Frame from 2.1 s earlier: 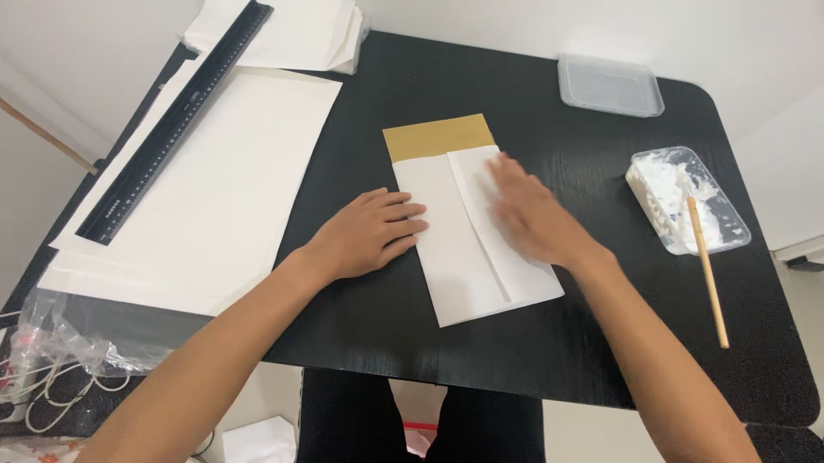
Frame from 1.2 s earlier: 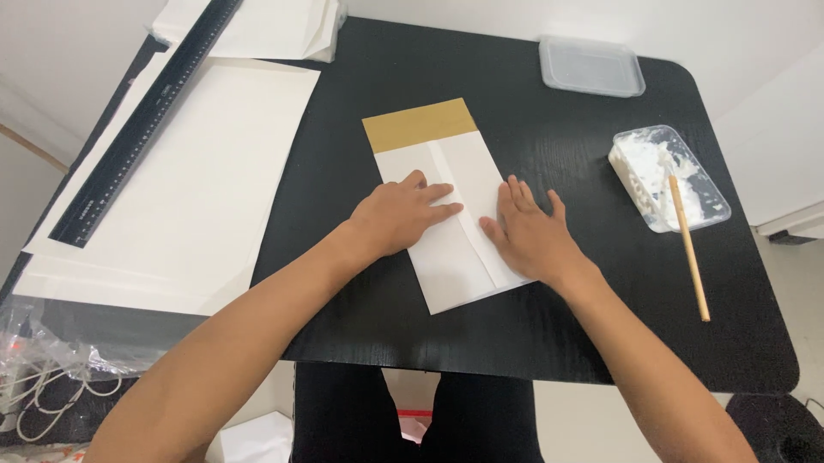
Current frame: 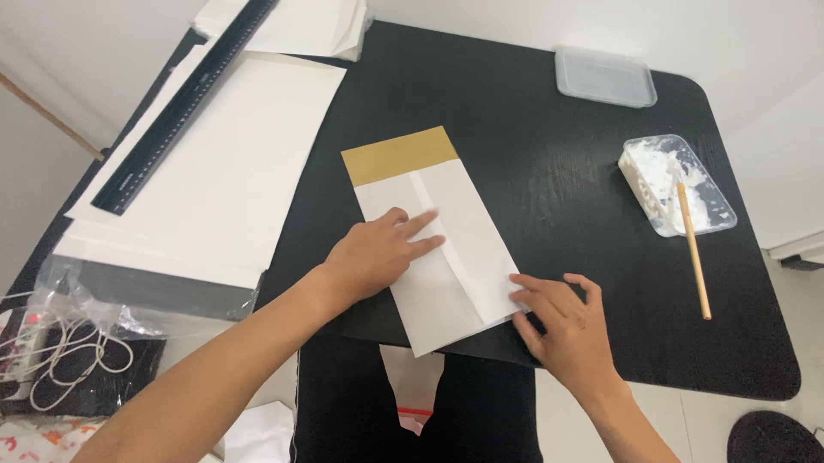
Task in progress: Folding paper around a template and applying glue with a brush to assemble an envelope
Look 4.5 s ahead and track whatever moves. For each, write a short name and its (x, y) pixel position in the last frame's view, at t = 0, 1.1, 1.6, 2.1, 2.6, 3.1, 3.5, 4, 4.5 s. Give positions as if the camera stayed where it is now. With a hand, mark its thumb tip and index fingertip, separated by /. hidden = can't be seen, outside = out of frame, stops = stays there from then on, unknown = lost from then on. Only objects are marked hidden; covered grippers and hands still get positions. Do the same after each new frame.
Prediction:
folded white paper sheet: (444, 257) (461, 271) (456, 254) (454, 247) stops
mustard-yellow envelope template: (400, 154) (391, 169) (368, 178) (357, 181) stops
wooden-handled glue brush: (691, 239) (710, 224) (796, 138) (798, 156) (797, 170) (795, 168) (783, 166) (774, 165) (786, 158)
left hand: (401, 247)/(441, 238) (469, 212)/(475, 196) (467, 215)/(465, 187) (464, 209)/(459, 188) (463, 205)/(458, 187) (459, 197)/(455, 189) stops
right hand: (517, 310)/(517, 301) (699, 230)/(727, 206) (757, 145)/(749, 147) (778, 167)/(761, 160) (771, 177)/(762, 171) (773, 180)/(759, 172) (761, 177)/(748, 167) (755, 168)/(736, 166) (755, 164)/(742, 166)

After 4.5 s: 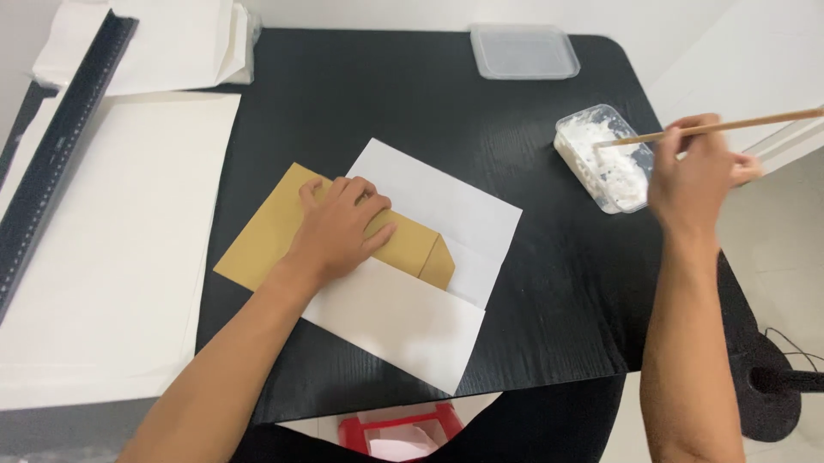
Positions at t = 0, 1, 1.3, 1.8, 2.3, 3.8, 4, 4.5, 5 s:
wooden-handled glue brush: (711, 127) (736, 157) (717, 185) (679, 177) (714, 159) (692, 163) (688, 161) stops
right hand: (681, 132)/(669, 134) (739, 152)/(726, 153) (707, 180)/(699, 178) (648, 164)/(644, 163) (679, 146)/(668, 152) (660, 163)/(645, 163) (657, 162)/(642, 166) (659, 160)/(643, 164) (648, 147)/(649, 165)

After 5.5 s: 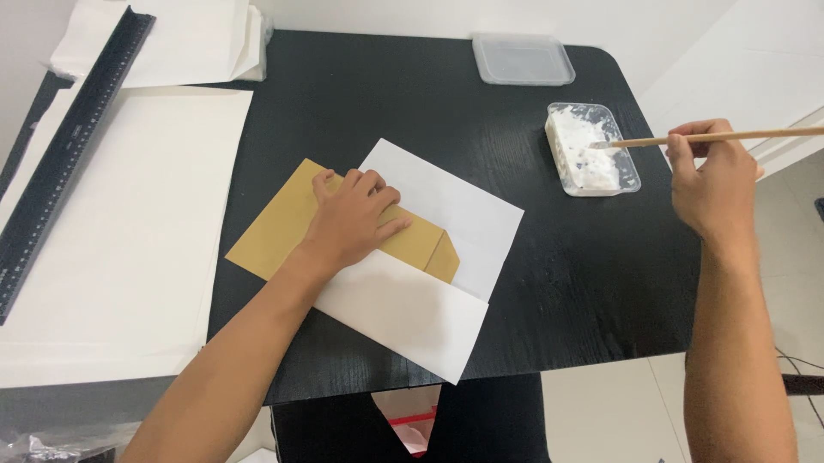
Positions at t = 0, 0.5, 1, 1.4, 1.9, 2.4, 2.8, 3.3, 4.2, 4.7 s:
wooden-handled glue brush: (711, 136) (697, 126) (711, 121) (713, 129) (714, 143) (718, 138) (632, 131) (523, 151) (487, 154) (493, 165)
left hand: (406, 219)/(392, 207) (403, 214)/(391, 208) (401, 211)/(391, 206) (400, 212)/(392, 207) (402, 215)/(392, 207) (398, 211)/(392, 205) (399, 211)/(396, 198) (403, 216)/(400, 191) stops
right hand: (674, 137)/(674, 139) (659, 130)/(654, 137) (671, 123)/(662, 130) (690, 133)/(677, 137) (678, 147)/(668, 155) (702, 140)/(685, 137) (629, 123)/(617, 128) (490, 142)/(491, 143) (456, 151)/(459, 149) (464, 163)/(465, 156)

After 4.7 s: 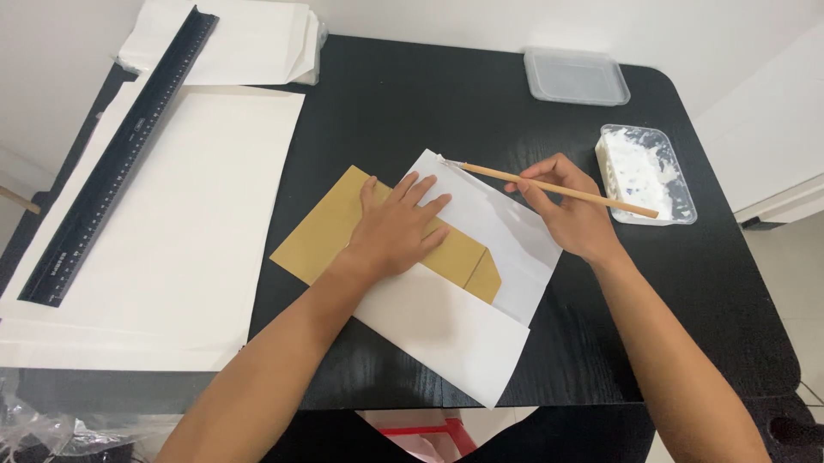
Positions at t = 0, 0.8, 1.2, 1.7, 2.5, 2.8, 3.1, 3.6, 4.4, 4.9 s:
wooden-handled glue brush: (547, 186) (573, 209) (584, 220) (595, 232) (617, 247) (628, 253) (631, 257) (643, 264) (670, 272) (689, 285)
right hand: (516, 182)/(518, 175) (545, 207)/(540, 197) (557, 219)/(552, 208) (574, 235)/(568, 225) (593, 245)/(587, 238) (604, 249)/(594, 245) (606, 253)/(596, 251) (621, 261)/(609, 260) (645, 272)/(630, 272) (664, 288)/(645, 289)

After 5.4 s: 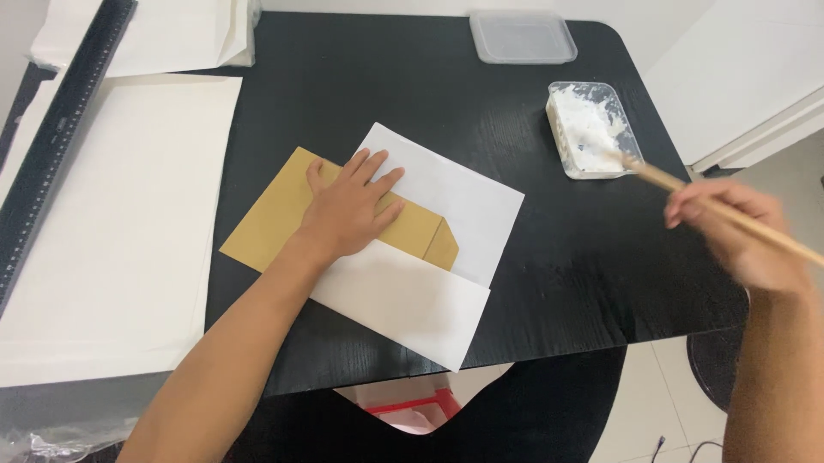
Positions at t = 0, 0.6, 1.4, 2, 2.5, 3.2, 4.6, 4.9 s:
wooden-handled glue brush: (718, 210) (729, 121) (713, 113) (707, 115) (642, 102) (486, 125) (488, 154) (489, 163)
right hand: (684, 211)/(678, 205) (709, 115)/(690, 121) (704, 110)/(688, 129) (685, 112)/(677, 127) (638, 87)/(626, 100) (452, 117)/(455, 121) (458, 150)/(457, 147) (462, 157)/(460, 153)

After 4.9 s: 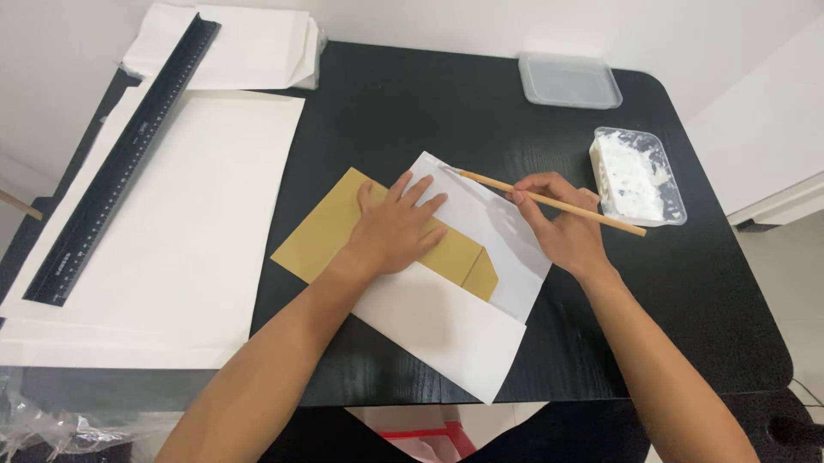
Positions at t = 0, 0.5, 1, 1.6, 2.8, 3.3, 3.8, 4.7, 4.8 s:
wooden-handled glue brush: (541, 199) (552, 208) (560, 215) (570, 224) (592, 244) (606, 256) (622, 264) (651, 267) (657, 269)
right hand: (514, 191)/(513, 187) (524, 201)/(523, 197) (536, 210)/(536, 205) (545, 221)/(543, 214) (570, 235)/(564, 234) (583, 247)/(574, 246) (598, 259)/(587, 255) (630, 269)/(615, 265) (634, 272)/(618, 267)

